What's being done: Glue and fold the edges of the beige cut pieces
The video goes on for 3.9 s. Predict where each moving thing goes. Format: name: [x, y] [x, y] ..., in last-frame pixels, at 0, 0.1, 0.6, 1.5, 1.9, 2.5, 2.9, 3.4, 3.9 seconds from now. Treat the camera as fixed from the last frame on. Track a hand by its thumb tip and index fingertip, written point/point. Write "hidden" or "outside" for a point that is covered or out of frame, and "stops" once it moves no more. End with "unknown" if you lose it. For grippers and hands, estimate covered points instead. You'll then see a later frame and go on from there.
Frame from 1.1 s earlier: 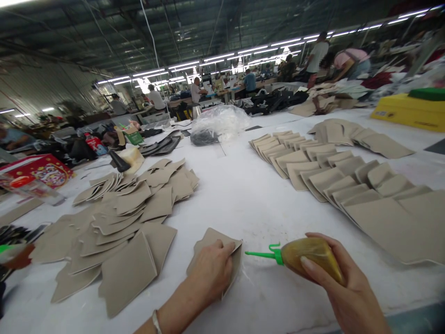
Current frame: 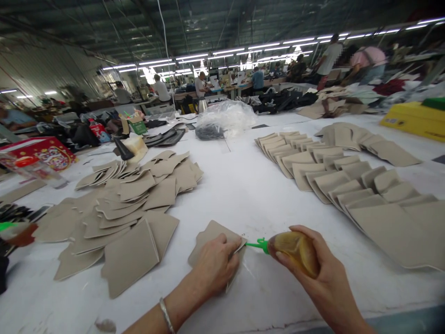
amber glue bottle with green nozzle: [293, 252] [294, 252] [297, 262] [292, 271] [289, 287] [289, 285] [287, 292] [298, 272] [295, 264]
right hand: [282, 250]/[291, 232] [283, 250]/[293, 232] [285, 257]/[293, 237] [281, 277]/[286, 253] [282, 286]/[285, 260] [281, 288]/[285, 261] [283, 288]/[286, 260] [288, 278]/[291, 253] [287, 267]/[291, 244]

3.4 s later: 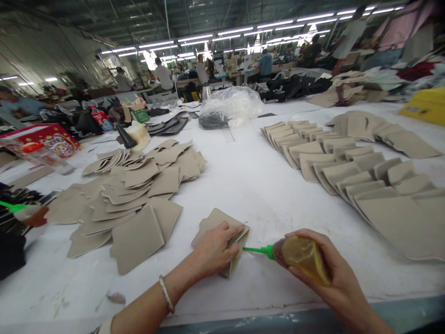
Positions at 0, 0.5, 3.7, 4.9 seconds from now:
beige cut piece: [221, 239] [221, 239] [250, 138] [250, 138]
beige cut piece: [137, 238] [137, 238] [142, 234] [221, 234]
amber glue bottle with green nozzle: [300, 258] [298, 251] hidden [343, 258]
left hand: [234, 242]/[246, 228] [234, 243]/[247, 228] [166, 215]/[159, 198] [224, 256]/[227, 247]
right hand: [290, 263]/[294, 240] [289, 254]/[295, 232] unknown

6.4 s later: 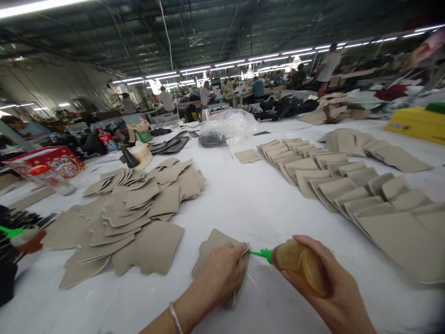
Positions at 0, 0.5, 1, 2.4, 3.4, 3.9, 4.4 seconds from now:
amber glue bottle with green nozzle: [300, 265] [293, 266] [293, 265] [298, 301] [297, 284] [298, 279] [301, 267]
right hand: [287, 266]/[294, 241] [283, 270]/[287, 245] [283, 266]/[290, 244] [294, 297]/[295, 269] [292, 287]/[295, 261] [292, 277]/[295, 255] [295, 270]/[302, 249]

